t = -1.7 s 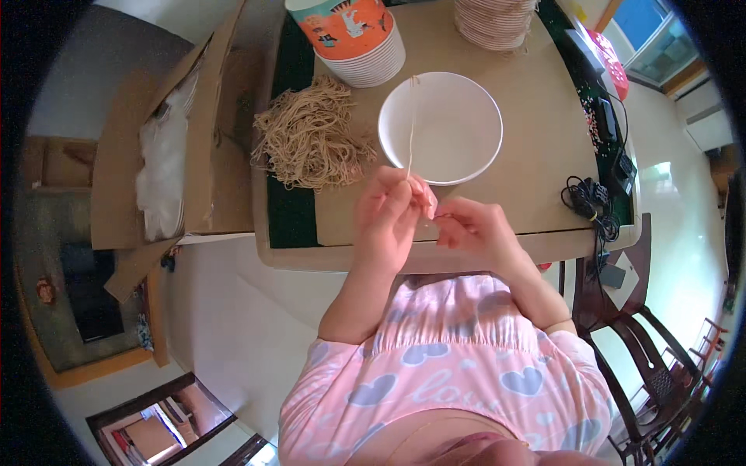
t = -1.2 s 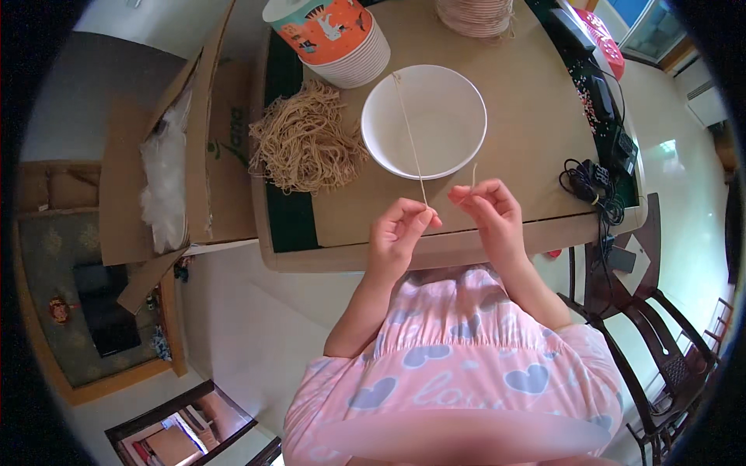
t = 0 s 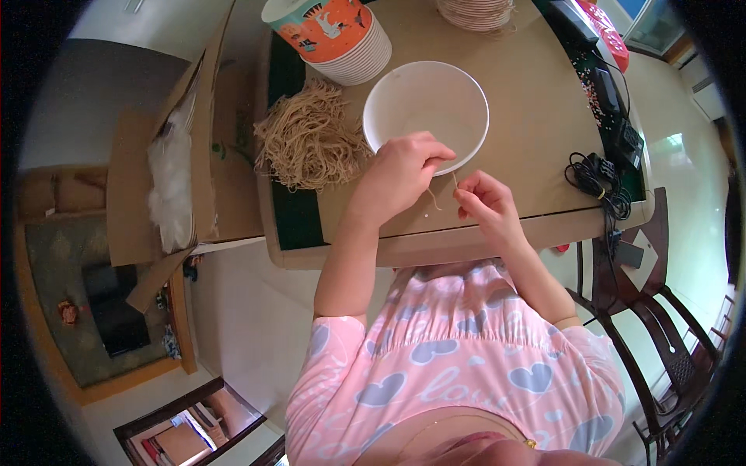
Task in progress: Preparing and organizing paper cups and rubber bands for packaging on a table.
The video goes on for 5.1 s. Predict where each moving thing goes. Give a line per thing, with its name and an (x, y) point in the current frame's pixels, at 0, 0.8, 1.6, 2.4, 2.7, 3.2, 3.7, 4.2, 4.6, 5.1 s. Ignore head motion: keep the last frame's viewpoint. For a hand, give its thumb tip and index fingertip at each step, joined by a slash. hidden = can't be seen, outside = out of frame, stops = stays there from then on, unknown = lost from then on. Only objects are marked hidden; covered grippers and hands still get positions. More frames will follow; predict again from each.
orange and teal paper cup with white inside: (425, 116) (419, 121) (422, 130) (416, 130) (413, 131) (408, 142) (397, 145) (392, 147) stops
piece of tan string: (435, 202) (451, 157) (457, 171) (447, 171) (443, 167) (450, 152) (427, 155) (424, 167) (422, 168) (405, 175)
left hand: (435, 163)/(447, 154) (444, 158)/(445, 150) (414, 165)/(406, 135) (435, 173)/(426, 164) (435, 181)/(437, 175) (438, 170)/(435, 168) (419, 156)/(426, 163) (414, 169)/(418, 164) (413, 174)/(414, 166) (396, 177)/(393, 171)
right hand: (456, 192)/(459, 195) (468, 161)/(474, 151) (459, 160)/(463, 158) (461, 160)/(459, 158) (460, 156)/(459, 157) (450, 159)/(451, 156) (436, 168)/(433, 154) (432, 173)/(431, 164) (428, 177)/(433, 168) (419, 179)/(421, 170)

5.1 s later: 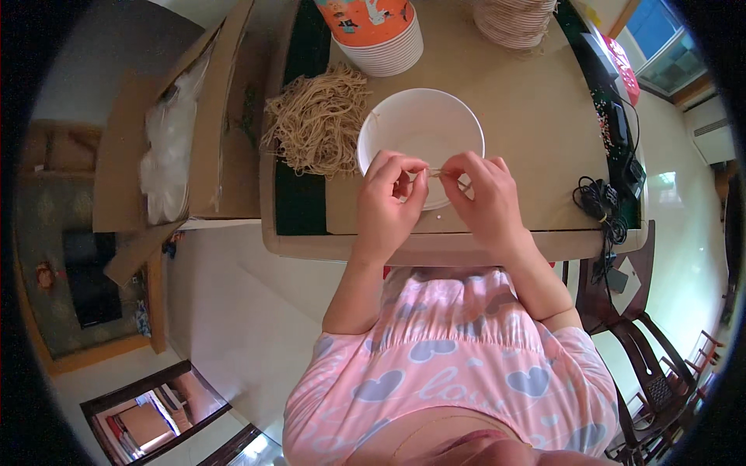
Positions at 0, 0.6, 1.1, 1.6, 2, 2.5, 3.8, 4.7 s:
piece of tan string: (434, 172) (433, 169) (431, 167) (430, 170) (429, 171) (429, 171) (416, 171) (441, 162)
left hand: (424, 174)/(423, 167) (423, 176)/(424, 170) (422, 173)/(422, 169) (421, 171)/(421, 167) (420, 171)/(419, 167) (419, 171)/(419, 167) (409, 162)/(405, 161) (433, 160)/(428, 158)
right hand: (446, 178)/(451, 170) (443, 176)/(446, 173) (441, 176)/(446, 169) (439, 179)/(445, 174) (437, 179)/(443, 176) (436, 177)/(439, 166) (430, 178)/(436, 175) (441, 172)/(445, 164)

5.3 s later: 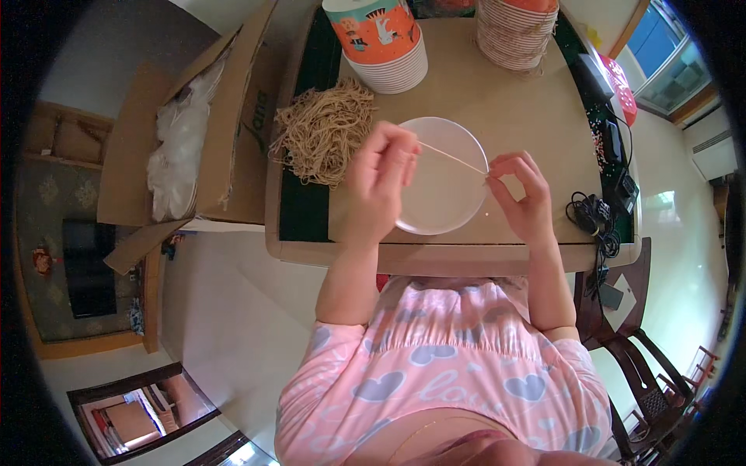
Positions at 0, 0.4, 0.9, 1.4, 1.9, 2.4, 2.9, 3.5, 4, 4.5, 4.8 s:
orange and teal paper cup with white inside: (435, 176) (431, 189) (426, 192) (433, 175) (435, 174) (478, 162) hidden hidden hidden hidden outside
piece of tan string: (443, 154) (449, 154) (405, 155) (463, 120) hidden hidden hidden hidden hidden hidden hidden
left hand: (407, 136)/(412, 151) (432, 134)/(435, 141) (392, 140)/(387, 116) (377, 141)/(382, 142) (390, 152)/(399, 144) (381, 149)/(386, 133) outside outside outside (308, 255)/(311, 241) (329, 131)/(329, 118)
right hand: (490, 181)/(495, 176) (477, 162)/(480, 131) (424, 173)/(419, 159) (475, 121)/(471, 121) (463, 141)/(457, 140) (498, 78)/(488, 76) outside outside (469, 205)/(464, 182) (478, 143)/(478, 129) (478, 90)/(477, 69)

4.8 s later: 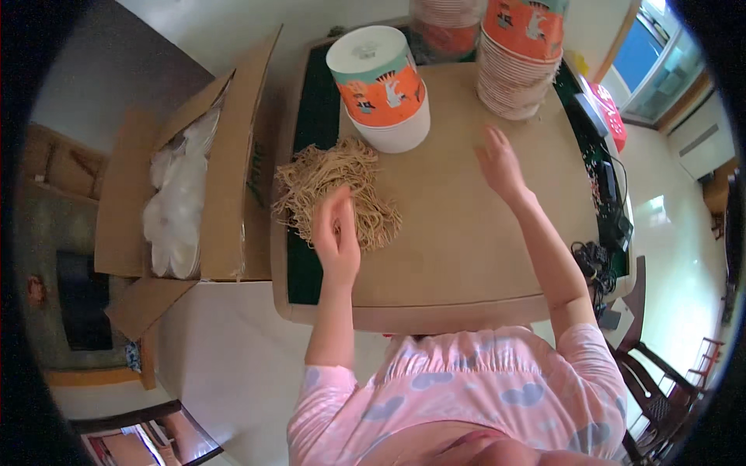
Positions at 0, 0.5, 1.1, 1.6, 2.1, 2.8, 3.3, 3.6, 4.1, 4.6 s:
orange and teal paper cup with white inside: (375, 76) (382, 58) (434, 109) (463, 227) stops
piece of tan string: hidden hidden hidden hidden hidden hidden hidden hidden (310, 128) (458, 303)
left hand: (341, 204)/(340, 189) (337, 69)/(338, 60) (316, 158)/(305, 127) (361, 233)/(358, 232) (331, 204)/(328, 202) (321, 195)/(320, 195) (269, 132)/(265, 128) (347, 182)/(348, 179) (305, 153)/(306, 158) (453, 304)/(449, 303)
right hand: (481, 146)/(480, 124) (435, 106)/(424, 70) (522, 83)/(518, 64) (526, 203)/(526, 187) (544, 248)/(539, 240) (531, 261)/(525, 253) (535, 266)/(530, 257) (538, 267)/(533, 258) (530, 278)/(525, 269) (459, 309)/(458, 301)

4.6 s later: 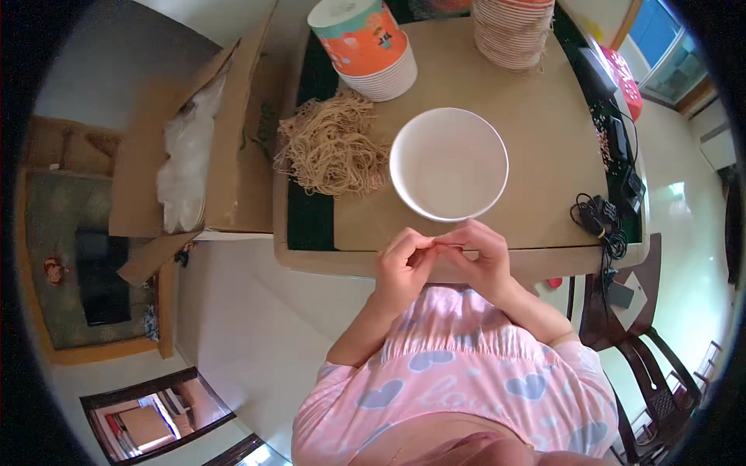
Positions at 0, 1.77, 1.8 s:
orange and teal paper cup with white inside: (449, 164) (449, 137) (449, 137)
piece of tan string: (443, 245) (467, 231) (467, 231)
left hand: (438, 246)/(433, 243) (422, 153)/(427, 140) (424, 152)/(429, 137)
right hand: (443, 251)/(442, 241) (490, 189)/(491, 186) (488, 189)/(489, 186)

